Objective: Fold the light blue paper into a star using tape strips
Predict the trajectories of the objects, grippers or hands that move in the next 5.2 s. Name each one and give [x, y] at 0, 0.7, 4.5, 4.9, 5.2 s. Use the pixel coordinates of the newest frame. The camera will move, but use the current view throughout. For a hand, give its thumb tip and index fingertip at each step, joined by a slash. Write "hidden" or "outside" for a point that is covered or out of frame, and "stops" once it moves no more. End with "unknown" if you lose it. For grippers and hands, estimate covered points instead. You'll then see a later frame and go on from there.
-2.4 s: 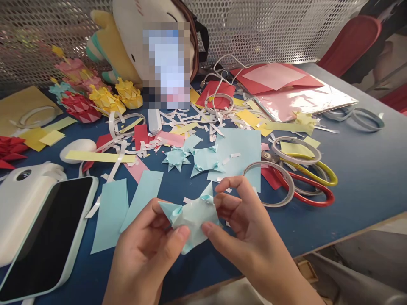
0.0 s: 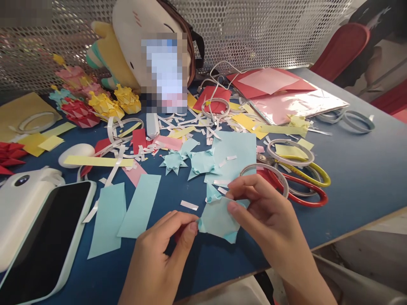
light blue folded paper star: [219, 217] [210, 208] stops
thin roll of white tape: [264, 185] [264, 185] [273, 184] stops
short white tape strip: hidden hidden [226, 215] [237, 201] [214, 208]
left hand: [198, 219]/[206, 221] [187, 214]/[193, 205] [218, 204]/[222, 261] [179, 213]/[179, 197] [201, 211]/[200, 191]
right hand: [229, 202]/[230, 193] [256, 196]/[255, 191] [226, 218]/[228, 234] [238, 204]/[243, 224] [226, 207]/[232, 225]

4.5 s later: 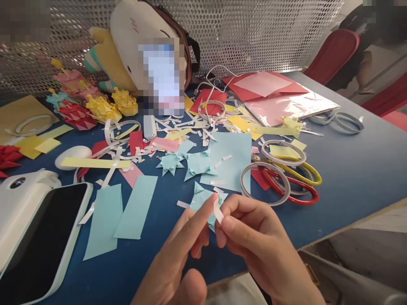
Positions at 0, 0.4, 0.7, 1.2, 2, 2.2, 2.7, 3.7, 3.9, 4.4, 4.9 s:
light blue folded paper star: [205, 203] [205, 203] [206, 207] [205, 210] [205, 213] [204, 212] [204, 215] [209, 213] [210, 213] [206, 210] [201, 213]
short white tape strip: [218, 213] [230, 200] [209, 208] [205, 210] [205, 217] [204, 216] [205, 216] [211, 213] [211, 213] hidden hidden
left hand: [209, 202]/[214, 257] [173, 212]/[174, 197] [196, 211]/[195, 191] [194, 211]/[195, 194] [197, 209]/[194, 196] [197, 212]/[190, 201] [190, 212]/[178, 202] [197, 212]/[196, 234] [195, 213]/[194, 234] [199, 220]/[198, 245] [200, 219]/[198, 246]
right hand: [217, 215]/[220, 231] [231, 202]/[235, 221] [220, 206]/[226, 223] [216, 207]/[222, 222] [215, 211]/[223, 227] [215, 211]/[222, 226] [228, 202]/[240, 202] [228, 199]/[241, 195] [234, 205]/[230, 206] [212, 218]/[205, 225] [212, 226]/[208, 242]

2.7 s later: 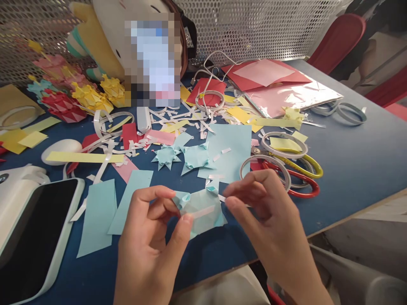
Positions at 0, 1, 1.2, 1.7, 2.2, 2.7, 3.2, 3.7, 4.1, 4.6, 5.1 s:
light blue folded paper star: [201, 211] [207, 209] [207, 209] [203, 206] [198, 209] [198, 211] [198, 218] [198, 216] [197, 218] [198, 219] [201, 234]
left hand: [187, 208]/[173, 197] [194, 207]/[193, 230] [192, 208]/[191, 230] [196, 216]/[195, 242] [198, 214]/[195, 243] [198, 215]/[196, 244] [197, 217]/[195, 247] [196, 220]/[195, 249] [197, 222]/[195, 252] [195, 223]/[195, 253] [201, 234]/[197, 268]
right hand: [227, 197]/[240, 196] [227, 194]/[240, 189] [233, 200]/[229, 201] [210, 213]/[202, 221] [210, 222]/[206, 238] [210, 222]/[208, 241] [211, 217]/[206, 230] [210, 226]/[209, 244] [210, 226]/[210, 248] [210, 219]/[207, 235] [217, 233]/[200, 252]

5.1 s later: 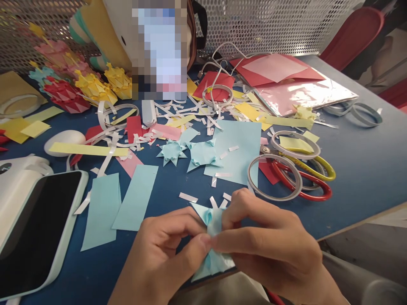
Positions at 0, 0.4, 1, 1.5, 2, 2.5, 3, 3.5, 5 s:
light blue folded paper star: [214, 237] [216, 251] [218, 254] [219, 258] [223, 230] [224, 215] [229, 222] [226, 219] [227, 210]
left hand: [211, 235]/[207, 270] [221, 244]/[215, 274] [223, 237]/[220, 270] [226, 239]/[222, 271] [213, 223]/[211, 253] [211, 215]/[208, 238] [217, 221]/[211, 238] unknown
right hand: [229, 234]/[211, 254] [235, 251]/[221, 268] [238, 248]/[224, 281] [236, 249]/[231, 281] [245, 228]/[251, 249] [278, 186]/[275, 185] [246, 190]/[261, 188] [242, 190]/[254, 195] [239, 194]/[242, 192]

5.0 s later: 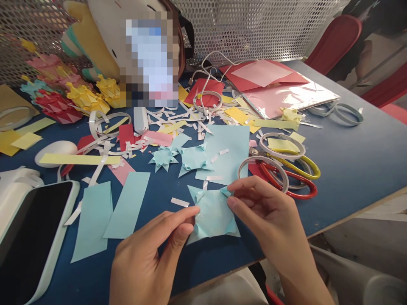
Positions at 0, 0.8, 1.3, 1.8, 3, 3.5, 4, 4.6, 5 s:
light blue folded paper star: [213, 213] [201, 202] [196, 203] [196, 203] [196, 203] [196, 203] [196, 203] [198, 204] [197, 219]
thin roll of white tape: [263, 177] [263, 177] [265, 175] [247, 188] [233, 220] [287, 166] [275, 181] stops
short white tape strip: hidden hidden hidden hidden hidden [180, 216] [215, 219] [209, 223] [205, 229]
left hand: [191, 219]/[202, 213] [186, 215]/[172, 206] [177, 219]/[177, 211] [212, 234]/[234, 209] [219, 253]/[217, 281] [143, 222]/[183, 208] unknown
right hand: [226, 197]/[228, 195] [241, 191]/[235, 188] [266, 193]/[256, 201] [245, 216]/[228, 212] [234, 275]/[214, 272] [283, 187]/[282, 176] [215, 217]/[222, 234] [225, 226]/[219, 239] [219, 224]/[224, 242]

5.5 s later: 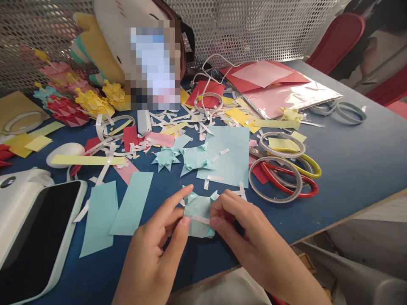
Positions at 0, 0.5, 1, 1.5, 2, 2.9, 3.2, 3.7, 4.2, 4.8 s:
light blue folded paper star: [200, 215] [200, 216] [196, 215] [187, 214] [202, 210] [200, 209] [197, 210] [194, 215] [195, 217] [195, 213]
short white tape strip: [201, 219] [201, 219] [199, 217] [189, 217] [205, 212] hidden hidden hidden hidden hidden
left hand: [193, 210]/[191, 187] [194, 214]/[195, 193] [197, 212]/[189, 197] [184, 212]/[171, 193] [186, 207]/[177, 198] [192, 213]/[190, 238] [195, 214]/[194, 239] [195, 218]/[192, 246] [193, 216]/[192, 245] [194, 215]/[194, 243]
right hand: [215, 215]/[220, 232] [216, 212]/[219, 228] [212, 211]/[214, 224] [215, 202]/[220, 206] [217, 205]/[229, 196] [206, 211]/[200, 222] [205, 218]/[197, 227] [202, 226]/[207, 250] [206, 221]/[204, 239] [203, 223]/[197, 227]

